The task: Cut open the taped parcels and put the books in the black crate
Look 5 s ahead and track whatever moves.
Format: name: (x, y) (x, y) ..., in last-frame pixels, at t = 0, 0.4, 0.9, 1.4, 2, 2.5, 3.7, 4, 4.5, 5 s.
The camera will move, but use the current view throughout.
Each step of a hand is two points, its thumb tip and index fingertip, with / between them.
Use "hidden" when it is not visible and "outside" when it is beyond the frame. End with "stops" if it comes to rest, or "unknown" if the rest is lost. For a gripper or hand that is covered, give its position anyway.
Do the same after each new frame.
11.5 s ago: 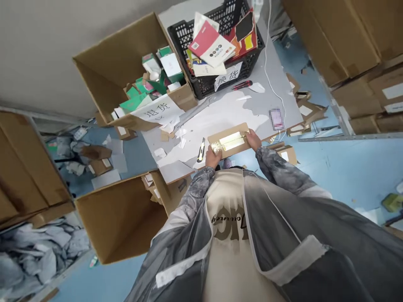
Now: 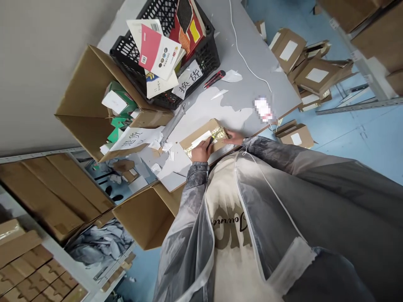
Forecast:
taped brown cardboard parcel: hidden (204, 140) (204, 139) (206, 140) (209, 139) (211, 139) (206, 140) (211, 139) (215, 138) (211, 138)
yellow and black utility knife: (208, 143) (206, 143) (206, 141) (186, 155) (189, 157) (191, 164) (190, 163) (188, 157) (193, 160) (192, 163)
left hand: (211, 144)/(209, 137) (209, 144)/(209, 137) (207, 146)/(210, 136) (186, 159)/(188, 152) (190, 157)/(193, 151) (192, 166)/(192, 159) (191, 164)/(192, 157) (191, 157)/(192, 150) (195, 161)/(197, 153) (193, 163)/(195, 157)

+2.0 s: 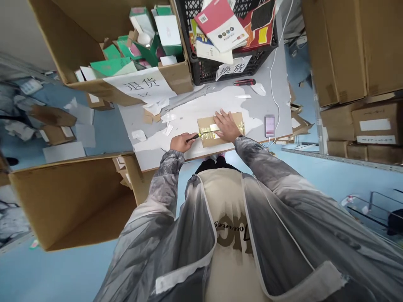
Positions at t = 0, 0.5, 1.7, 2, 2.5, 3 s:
yellow and black utility knife: (193, 138) (192, 146) (192, 143) (194, 136) (196, 142) (193, 144)
left hand: (194, 139)/(196, 134) (192, 148)/(191, 142) (191, 147)/(192, 140) (195, 139)/(197, 133) (196, 145)/(199, 138) (193, 147)/(194, 141)
right hand: (214, 132)/(211, 117) (216, 134)/(215, 117) (223, 115)/(225, 112) (213, 131)/(219, 124) (218, 145)/(218, 135) (218, 143)/(219, 134)

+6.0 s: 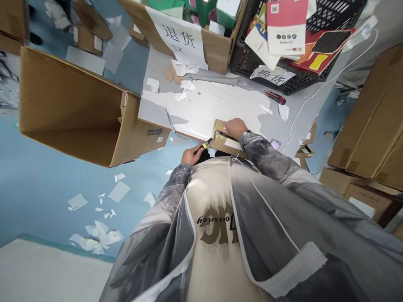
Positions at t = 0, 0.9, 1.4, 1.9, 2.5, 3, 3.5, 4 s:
yellow and black utility knife: hidden (199, 141) (195, 128) (197, 124) (199, 118) (196, 120) stops
right hand: (219, 130)/(227, 128) (236, 142)/(236, 143) (242, 150)/(240, 149) (233, 156)/(230, 155) (221, 157)/(226, 152) (238, 149)/(245, 150) (242, 144)/(248, 141) (252, 137)/(249, 135)

